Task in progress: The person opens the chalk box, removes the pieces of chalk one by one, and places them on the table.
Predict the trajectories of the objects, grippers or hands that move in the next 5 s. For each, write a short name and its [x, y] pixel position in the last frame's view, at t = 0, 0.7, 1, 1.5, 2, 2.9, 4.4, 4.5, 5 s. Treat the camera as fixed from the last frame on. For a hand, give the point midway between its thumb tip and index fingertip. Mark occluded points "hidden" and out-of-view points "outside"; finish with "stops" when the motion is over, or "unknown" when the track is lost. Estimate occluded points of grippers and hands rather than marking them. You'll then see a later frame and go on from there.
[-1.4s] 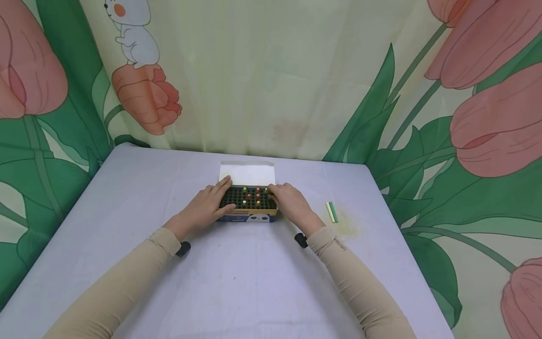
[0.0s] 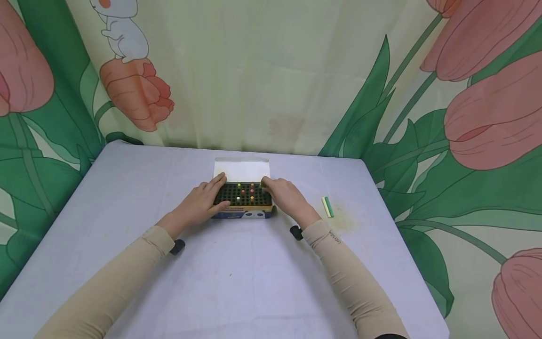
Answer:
blue chalk stick: hidden hidden hidden [266, 187] [266, 187] [268, 186] [272, 185] [273, 185] [277, 182]
right hand: [265, 189] [265, 188] [265, 187] [266, 185] [268, 181] [274, 176] [279, 170] [280, 169] [286, 169]

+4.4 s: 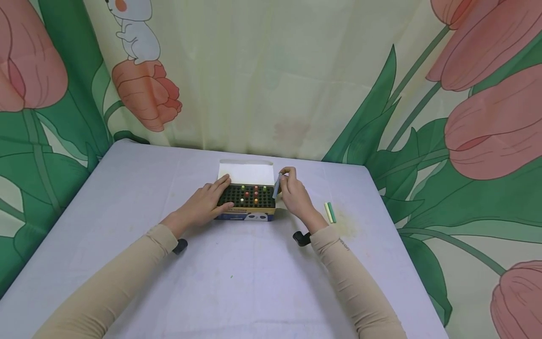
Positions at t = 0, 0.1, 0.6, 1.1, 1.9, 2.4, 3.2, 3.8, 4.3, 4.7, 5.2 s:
blue chalk stick: [277, 187] [277, 187] [281, 184] [292, 183] [310, 190] [312, 196] [311, 208] [316, 209] [321, 211] stops
right hand: [284, 173] [285, 173] [291, 172] [303, 171] [316, 178] [318, 183] [314, 196] [321, 199] [326, 197] [323, 204] [324, 204]

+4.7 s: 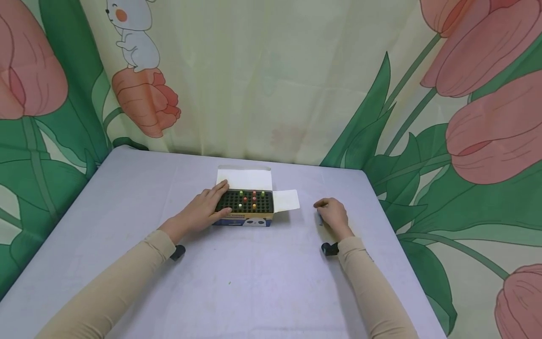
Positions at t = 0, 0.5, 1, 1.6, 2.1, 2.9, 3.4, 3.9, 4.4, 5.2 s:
right hand: [321, 208] [322, 208] [324, 205] [319, 192] [298, 180] [270, 191] [265, 195] [265, 195] [265, 193] [265, 190]

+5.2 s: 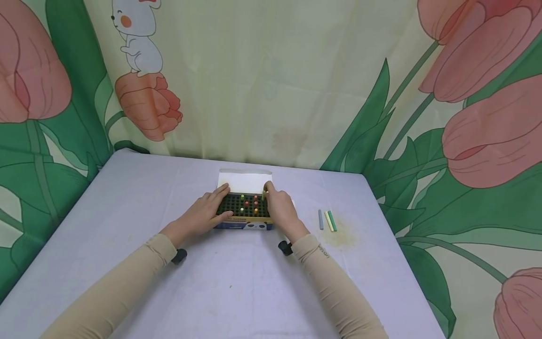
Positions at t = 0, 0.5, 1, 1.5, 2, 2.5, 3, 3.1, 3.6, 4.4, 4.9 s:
lime green chalk stick: [265, 195] [266, 194] [266, 193] [267, 191] [272, 194] [275, 197] [281, 203] [283, 204] [289, 208] [295, 210] [302, 209]
right hand: [266, 193] [268, 190] [271, 186] [272, 185] [279, 182] [282, 184] [286, 188] [287, 189] [291, 193] [297, 196] [304, 199]

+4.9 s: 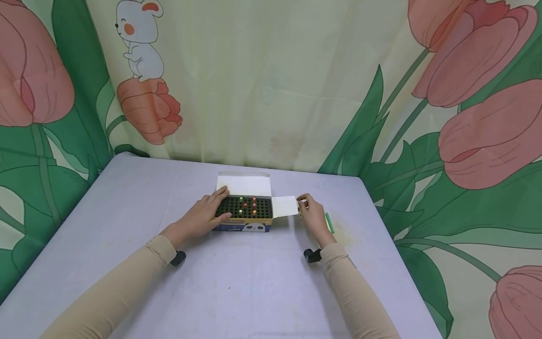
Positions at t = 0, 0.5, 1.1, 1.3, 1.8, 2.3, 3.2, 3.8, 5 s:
lime green chalk stick: [300, 210] hidden hidden hidden hidden hidden hidden [319, 224] [319, 224]
right hand: [301, 201] [305, 208] [312, 211] [314, 211] [318, 216] [320, 218] [319, 216] [316, 198] [264, 196]

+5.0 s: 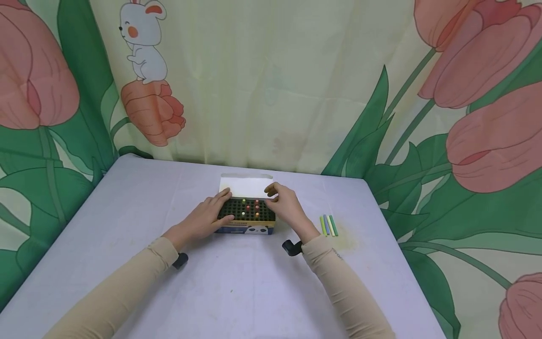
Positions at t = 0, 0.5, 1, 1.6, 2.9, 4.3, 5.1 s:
right hand: [267, 197] [256, 209] [257, 215] [257, 218] [256, 215] [258, 211] [258, 206]

